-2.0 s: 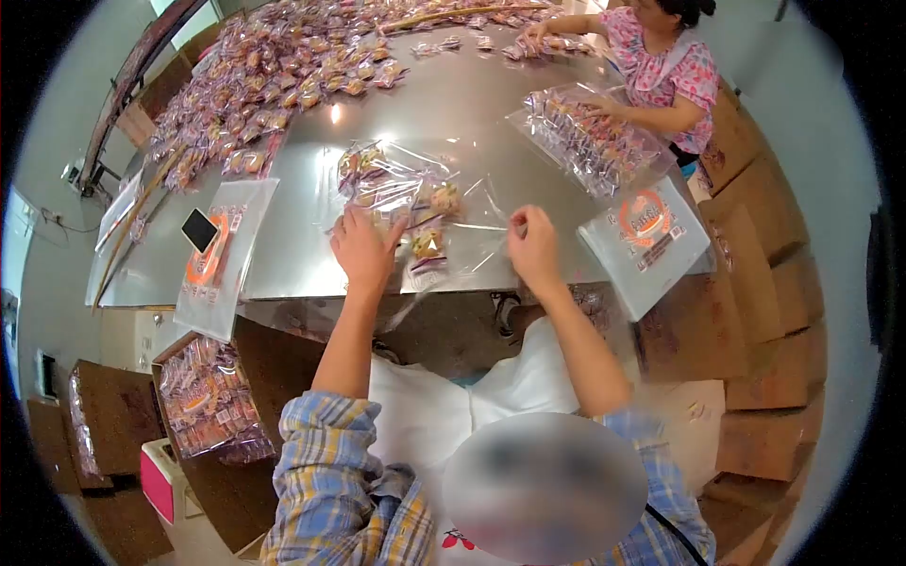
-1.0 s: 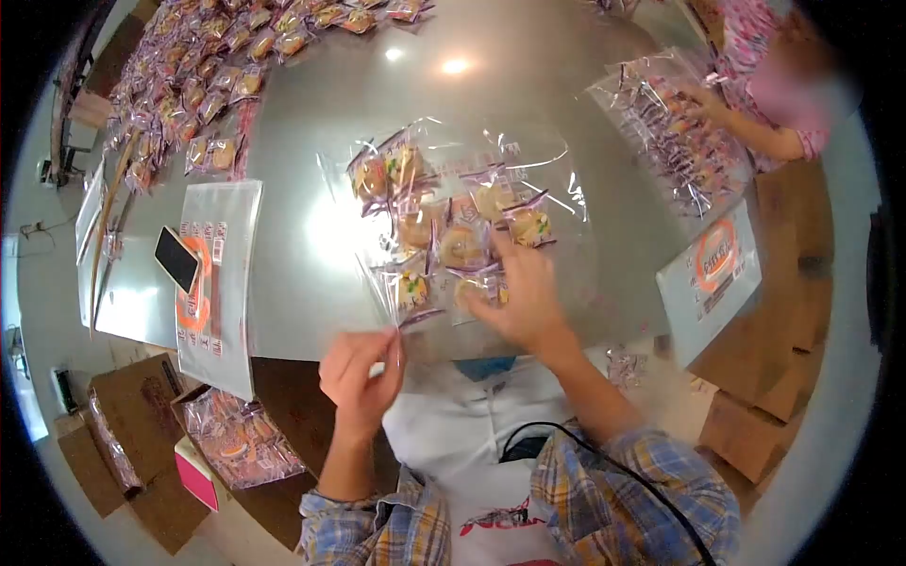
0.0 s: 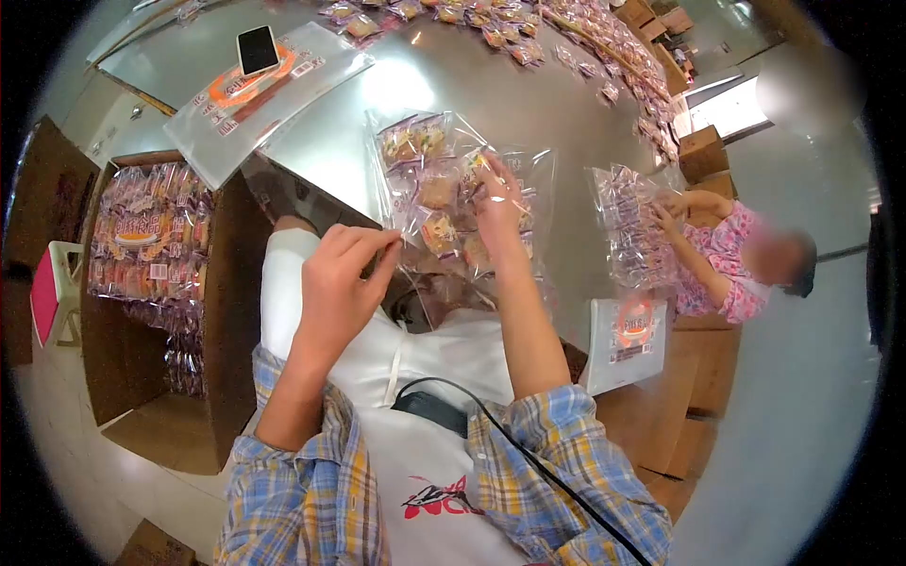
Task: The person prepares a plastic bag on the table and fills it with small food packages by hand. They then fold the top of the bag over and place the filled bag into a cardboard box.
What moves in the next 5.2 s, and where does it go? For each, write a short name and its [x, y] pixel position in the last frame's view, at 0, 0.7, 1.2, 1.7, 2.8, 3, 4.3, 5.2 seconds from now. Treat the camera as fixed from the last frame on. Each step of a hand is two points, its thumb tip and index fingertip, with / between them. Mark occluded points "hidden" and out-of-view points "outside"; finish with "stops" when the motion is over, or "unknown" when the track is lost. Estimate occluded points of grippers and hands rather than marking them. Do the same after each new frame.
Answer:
large clear plastic bag: [460, 219] [422, 204] [420, 193] [420, 197] [426, 185] stops
purple-edged wrapped pastry: [399, 144] [399, 144] [399, 144] [399, 144] [362, 116] [362, 113] [353, 118] [342, 112]
purple-edged wrapped pastry: [430, 137] [430, 137] [430, 137] [430, 137] [430, 137] [401, 119] [391, 119] [375, 111]
purple-edged wrapped pastry: [478, 170] [438, 144] [422, 136] [417, 135] [424, 125] [423, 120] [418, 120] [406, 116]
left hand: [389, 248]/[393, 233] [329, 207]/[325, 192] [456, 245]/[425, 201] [404, 176]/[391, 139] [377, 134]/[374, 114] [374, 130]/[371, 113] [377, 127]/[381, 109] [383, 120]/[383, 95]
right hand: [477, 169]/[484, 157] [429, 155]/[445, 130] [428, 132]/[429, 123] [416, 132]/[423, 121] [425, 130]/[451, 119] [425, 131]/[444, 119] [422, 127]/[439, 123] [412, 138]/[421, 118]

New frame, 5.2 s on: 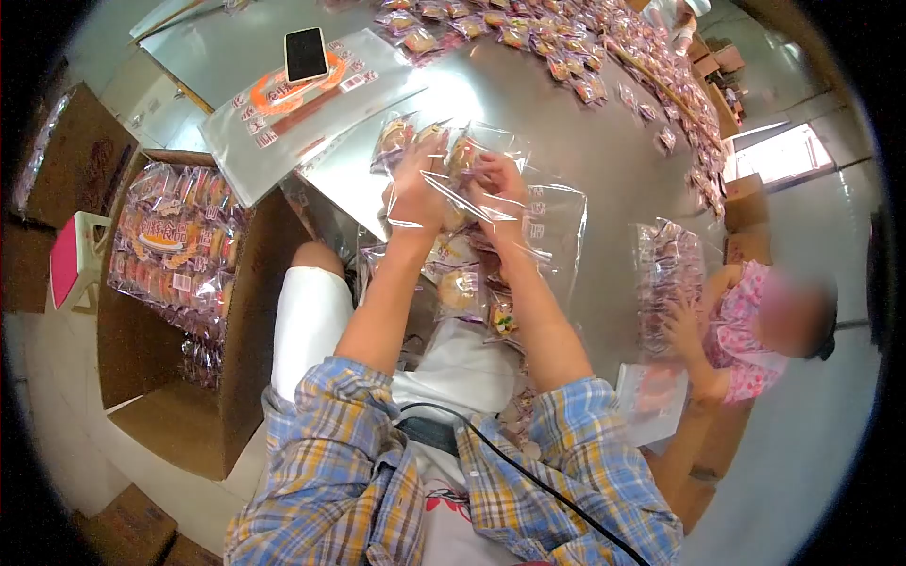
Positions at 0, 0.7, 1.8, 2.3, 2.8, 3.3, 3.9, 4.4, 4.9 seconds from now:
large clear plastic bag: [478, 229] [476, 228] [467, 238] [459, 244] [466, 254] [459, 254] [509, 220] [555, 205] [567, 200]
left hand: [438, 160]/[440, 132] [421, 150]/[422, 143] [439, 258]/[422, 226] [433, 336]/[448, 319] [385, 296]/[402, 299] [393, 350]/[385, 342] [379, 352]/[368, 346] [396, 386]/[386, 365] [403, 355]/[393, 339]
right hand: [466, 179]/[478, 158] [446, 180]/[477, 148] [442, 258]/[442, 230] [458, 242]/[464, 226] [465, 239]/[470, 227] [471, 224]/[478, 219] [542, 184]/[547, 176] [564, 176]/[571, 166] [562, 183]/[575, 178]

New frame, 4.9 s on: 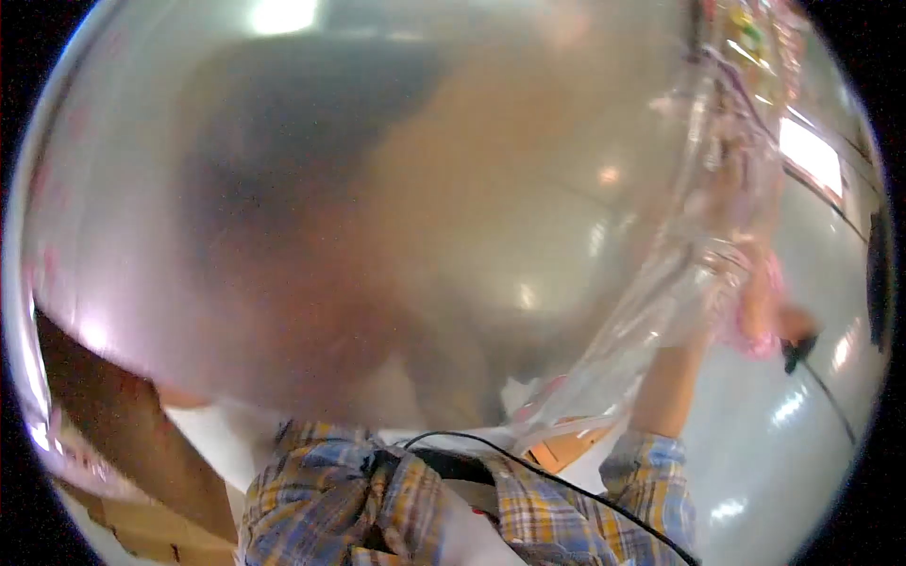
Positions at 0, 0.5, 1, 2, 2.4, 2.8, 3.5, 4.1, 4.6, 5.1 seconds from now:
large clear plastic bag: [708, 226] [659, 188] [655, 196] [646, 365] [652, 377] [658, 358] [659, 392] [656, 376] [666, 367] [670, 343]
purple-edged wrapped pastry: hidden hidden hidden [556, 485] [587, 419] [600, 372] hidden hidden hidden hidden
purple-edged wrapped pastry: [710, 128] [710, 128] [710, 128] [710, 128] [710, 128] [710, 128] [710, 128] [710, 128] [710, 128] [767, 106]
purple-edged wrapped pastry: [649, 427] [649, 427] [649, 427] [649, 427] [649, 427] [649, 427] [660, 408] [667, 396] [662, 403] [675, 403]
left hand: [368, 273]/[352, 247] [326, 214]/[311, 190] [385, 235]/[370, 201] [547, 491]/[579, 465] [619, 437]/[630, 404] [630, 414]/[607, 368] [684, 428]/[625, 352] [685, 353]/[758, 319] [736, 308]/[811, 258] [764, 202]/[792, 174]
right hand: [720, 203]/[732, 201] [729, 215]/[733, 209] [734, 206]/[742, 198] [658, 371]/[687, 337] [616, 368]/[698, 315] [623, 382]/[687, 326] [588, 443]/[687, 434] [623, 424]/[722, 376] [618, 418]/[722, 388] [632, 418]/[728, 391]

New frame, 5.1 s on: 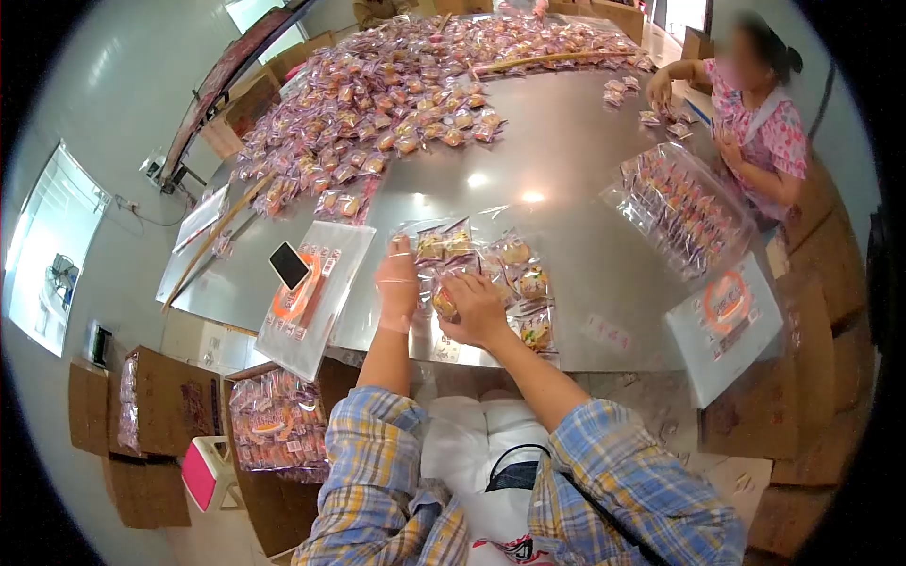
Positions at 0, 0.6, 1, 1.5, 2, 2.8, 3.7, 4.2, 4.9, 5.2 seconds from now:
large clear plastic bag: [474, 290] [470, 293] [472, 293] [478, 290] [479, 298] [469, 316] [465, 322] [462, 324] [454, 321] [454, 319]
purple-edged wrapped pastry: [402, 243] [402, 254] [405, 252] [404, 247] [397, 271] [392, 311] hidden hidden hidden hidden
purple-edged wrapped pastry: [446, 300] [444, 301] [445, 301] [447, 301] [459, 314] [440, 295] hidden hidden hidden hidden
left hand: [409, 258]/[406, 245] [405, 269]/[387, 264] [416, 255]/[399, 261] [418, 254]/[399, 256] [419, 279]/[395, 290] [411, 314]/[389, 316] [403, 324]/[370, 326] [414, 318]/[383, 325] [409, 320]/[388, 312] [406, 318]/[392, 304]
right hand: [442, 317]/[443, 278] [442, 315]/[444, 286] [442, 315]/[444, 287] [443, 316]/[445, 279] [459, 330]/[458, 291] [429, 308]/[441, 280] [443, 289]/[450, 273] [428, 292]/[434, 275] [412, 319]/[395, 297] [408, 333]/[399, 305]

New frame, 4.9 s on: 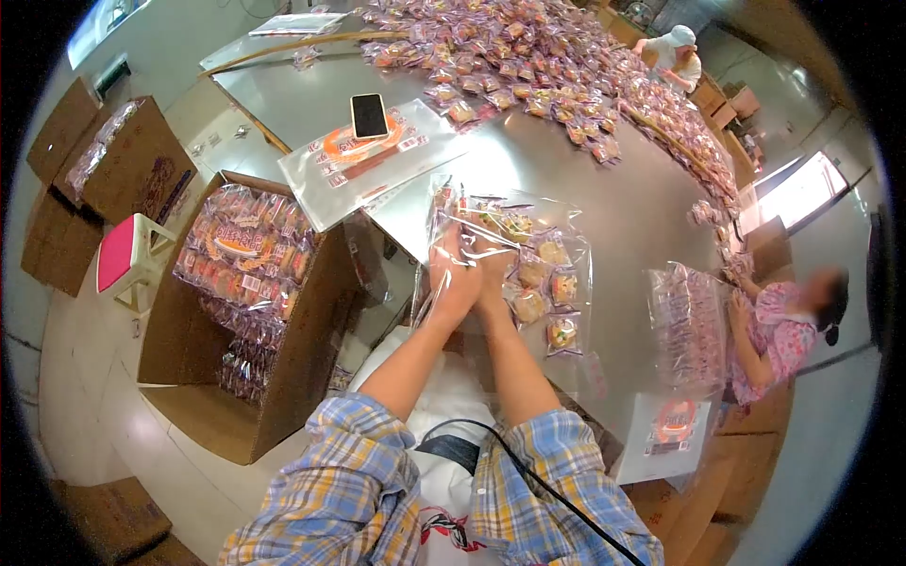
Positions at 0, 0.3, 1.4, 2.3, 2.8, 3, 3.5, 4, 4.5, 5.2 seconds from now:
purple-edged wrapped pastry: [517, 224] [517, 224] [517, 224] [517, 224] [504, 225] [506, 224] [498, 231] [491, 230] stops
left hand: [470, 245]/[457, 225] [469, 242]/[467, 221] [494, 240]/[505, 212] [492, 230]/[507, 204] [498, 226]/[500, 199] [497, 237]/[496, 211] [491, 239]/[480, 221] [489, 234]/[491, 205] [487, 224]/[478, 207] [495, 229]/[492, 200]
right hand: [468, 246]/[471, 217] [456, 255]/[467, 226] [490, 245]/[501, 224] [502, 245]/[536, 237] [504, 229]/[525, 219] [506, 230]/[528, 215] [498, 235]/[516, 222] [495, 236]/[509, 214] [497, 236]/[510, 220] [499, 238]/[512, 221]

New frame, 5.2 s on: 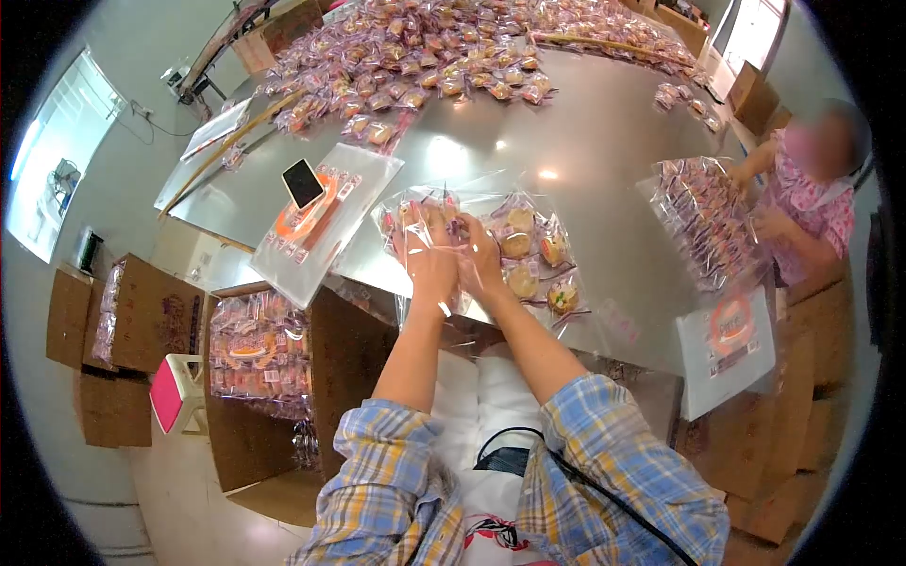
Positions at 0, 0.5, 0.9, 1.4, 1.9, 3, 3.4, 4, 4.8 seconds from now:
large clear plastic bag: [478, 258] [481, 259] [480, 249] [483, 253] [479, 256] [470, 260] [467, 261] [472, 272] [463, 291]
purple-edged wrapped pastry: [518, 221] [518, 221] [518, 221] [518, 221] [511, 216] [470, 209] [448, 211] [461, 223] hidden
left hand: [445, 232]/[427, 207] [443, 230]/[433, 213] [444, 232]/[438, 206] [452, 234]/[443, 201] [454, 241]/[438, 203] [447, 246]/[432, 210] [441, 239]/[429, 203] [486, 294]/[477, 266] [466, 254]/[460, 229]
right hand: [453, 238]/[458, 216] [461, 231]/[465, 212] [450, 242]/[455, 218] [457, 243]/[457, 219] [497, 260]/[502, 237] [469, 216]/[482, 210] [452, 233]/[454, 207] [500, 305]/[507, 270] [500, 250]/[505, 242]

